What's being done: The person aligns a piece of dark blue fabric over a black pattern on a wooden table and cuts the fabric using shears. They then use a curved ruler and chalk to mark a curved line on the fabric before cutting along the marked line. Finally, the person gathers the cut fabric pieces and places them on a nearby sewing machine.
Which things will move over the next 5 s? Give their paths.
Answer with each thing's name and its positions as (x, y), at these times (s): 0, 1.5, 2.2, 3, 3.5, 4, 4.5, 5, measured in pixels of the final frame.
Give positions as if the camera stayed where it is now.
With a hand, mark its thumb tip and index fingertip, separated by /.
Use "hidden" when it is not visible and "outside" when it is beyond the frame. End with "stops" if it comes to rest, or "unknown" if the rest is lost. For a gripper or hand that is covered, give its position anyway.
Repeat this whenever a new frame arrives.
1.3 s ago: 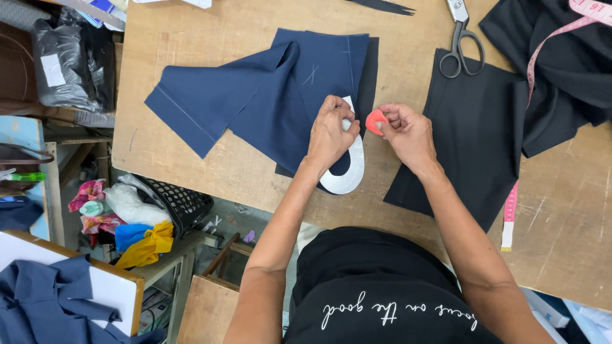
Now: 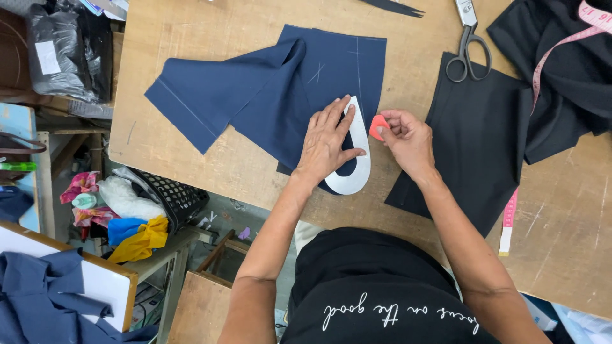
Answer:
curved metal ruler: (361, 161) (361, 158) (360, 157) (349, 105) (345, 89) stops
red tailor's chalk: (379, 127) (376, 131) (377, 132) (386, 77) (381, 49) (377, 40) (376, 43) (372, 37)
left hand: (366, 153)/(354, 108) (364, 153)/(354, 108) (364, 153)/(354, 107) (351, 97)/(346, 47) (346, 83)/(349, 31) stops
right hand: (380, 129)/(382, 114) (379, 134)/(380, 120) (380, 133)/(380, 119) (391, 80)/(388, 62) (381, 52)/(381, 31) (377, 52)/(379, 31) (378, 55)/(378, 31) (372, 45)/(375, 25)

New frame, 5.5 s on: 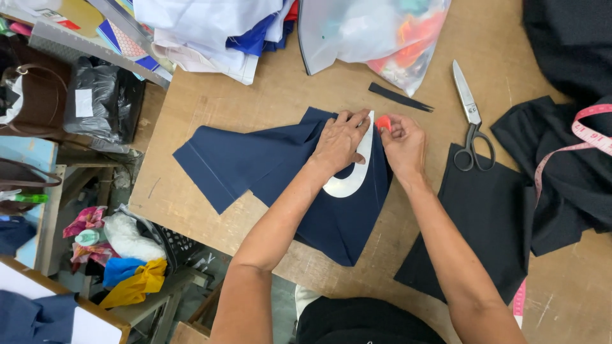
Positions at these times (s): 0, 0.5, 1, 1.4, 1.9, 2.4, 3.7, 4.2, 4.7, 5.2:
navy blue fabric piece: (287, 164) (287, 164) (287, 164) (287, 164) (287, 164) (287, 164) (295, 174) (294, 174) (265, 143) (228, 157)
small black fabric pattern piece: (296, 235) (296, 235) (296, 235) (296, 235) (296, 235) (296, 235) (296, 235) (296, 235) (296, 235) (345, 186)
curved metal ruler: (361, 167) (361, 165) (355, 167) (383, 170) (433, 175) (486, 134) (510, 98) stops
red tailor's chalk: (383, 123) (427, 165) (384, 240) (415, 290) (477, 272) (506, 227) (431, 283) (427, 293) (422, 268) (433, 258)
left hand: (362, 162)/(368, 122) (362, 162)/(369, 119) (359, 161)/(371, 113) (388, 129)/(396, 99) (360, 148)/(358, 131) (370, 197)/(375, 198) (351, 262)/(346, 255) (319, 225)/(319, 226) (204, 174)/(202, 175) (351, 205)/(361, 174)
right hand: (385, 127)/(390, 113) (424, 155)/(425, 142) (358, 213)/(357, 198) (392, 204)/(388, 210) (445, 197)/(444, 196) (487, 162)/(486, 164) (415, 224)/(421, 214) (422, 233)/(425, 219) (419, 218)/(420, 207) (447, 187)/(449, 181)

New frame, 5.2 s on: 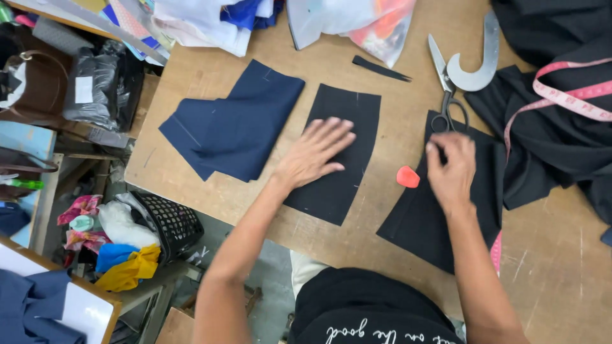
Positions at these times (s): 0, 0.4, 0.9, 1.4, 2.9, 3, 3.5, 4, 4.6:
small black fabric pattern piece: (335, 153) (334, 150) (339, 174) (329, 167) (339, 170) (342, 168) (317, 161) stops
tailor's shears: (447, 92) (447, 92) (449, 92) (398, 188) (401, 208) (400, 209) (414, 239) (397, 219) (397, 218)
left hand: (340, 165)/(349, 134) (362, 164)/(366, 129) (355, 173)/(349, 139) (335, 156)/(310, 133) (276, 161)/(262, 158) (277, 160)/(268, 157) (331, 163)/(327, 142) (370, 174)/(358, 142) (372, 173)/(358, 140)
right hand: (429, 145)/(430, 138) (442, 126)/(448, 113) (446, 124)/(452, 120) (394, 220)/(404, 220) (396, 241)/(408, 249) (394, 240)/(414, 250) (422, 266)/(425, 282) (403, 244)/(404, 261) (391, 243)/(402, 261)

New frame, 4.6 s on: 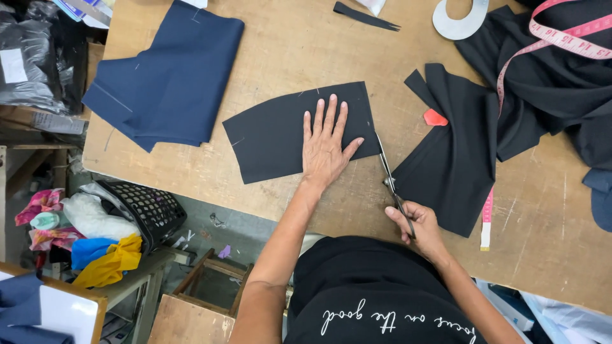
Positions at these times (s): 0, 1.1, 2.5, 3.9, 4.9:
tailor's shears: (391, 183) (388, 171) (386, 174) (388, 164) (386, 157)
left hand: (363, 139)/(346, 103) (362, 137)/(346, 103) (364, 148)/(354, 113) (364, 154)/(357, 117) (356, 142)/(345, 109)
right hand: (388, 210)/(399, 226) (383, 197)/(397, 215) (381, 198)/(394, 215) (387, 194)/(405, 206) (386, 184)/(402, 197)

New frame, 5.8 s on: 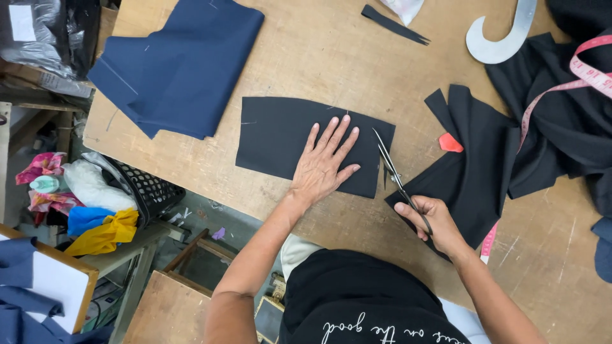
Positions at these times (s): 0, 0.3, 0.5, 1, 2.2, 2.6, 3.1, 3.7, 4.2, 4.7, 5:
tailor's shears: (395, 178) (394, 175) (396, 175) (402, 170) (399, 182) (396, 175) (399, 173) (396, 161) (390, 163) (381, 159) (377, 157)
right hand: (396, 205)/(412, 222) (394, 203)/(411, 218) (395, 205)/(414, 217) (407, 199)/(426, 211) (403, 210)/(416, 224) (396, 205)/(413, 218) (403, 207)/(424, 214) (401, 191)/(424, 200) (392, 192)/(415, 203) (378, 191)/(400, 202) (373, 185)/(393, 199)

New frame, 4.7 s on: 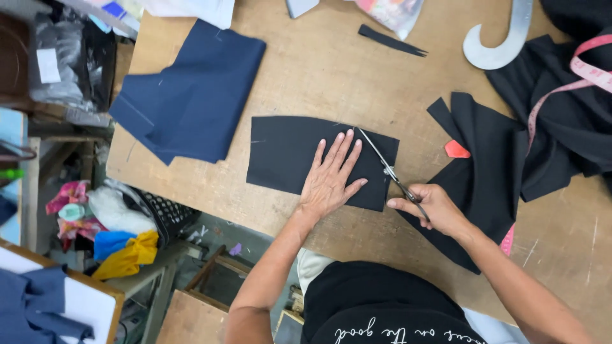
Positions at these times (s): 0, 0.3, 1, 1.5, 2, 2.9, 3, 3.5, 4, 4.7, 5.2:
small black fabric pattern piece: (321, 161) (321, 162) (312, 160) (316, 164) (321, 132) (300, 130) (299, 130) (293, 141) (293, 141) (302, 157) (310, 155)
tailor's shears: (390, 171) (386, 168) (465, 182) (410, 204) (439, 203) (392, 130) (393, 133) (395, 132) (395, 132) hidden hidden
large black fabric piece: (476, 177) (476, 177) (476, 177) (476, 177) (476, 177) (476, 177) (476, 177) (467, 182) (527, 174) (429, 143) (429, 143)
triangular black fabric scrap: hidden hidden (413, 160) (403, 244) stops
left hand: (368, 180)/(363, 142) (368, 180)/(363, 142) (421, 197)/(418, 161) (368, 195)/(360, 170) (357, 177)/(359, 150) (339, 155)/(323, 124) (338, 156)/(322, 124) (329, 164)/(314, 134) (328, 166)/(312, 137) (294, 169)/(283, 150) (293, 158)/(278, 147)
right hand: (389, 203)/(412, 212) (384, 197)/(405, 210) (455, 207)/(455, 231) (407, 234)/(423, 249) (427, 231)/(441, 251) (383, 177)/(393, 156) (390, 185)/(394, 167) (491, 196)/(510, 190) (578, 143)/(586, 136) (428, 167)/(445, 146) (330, 219)/(326, 198)

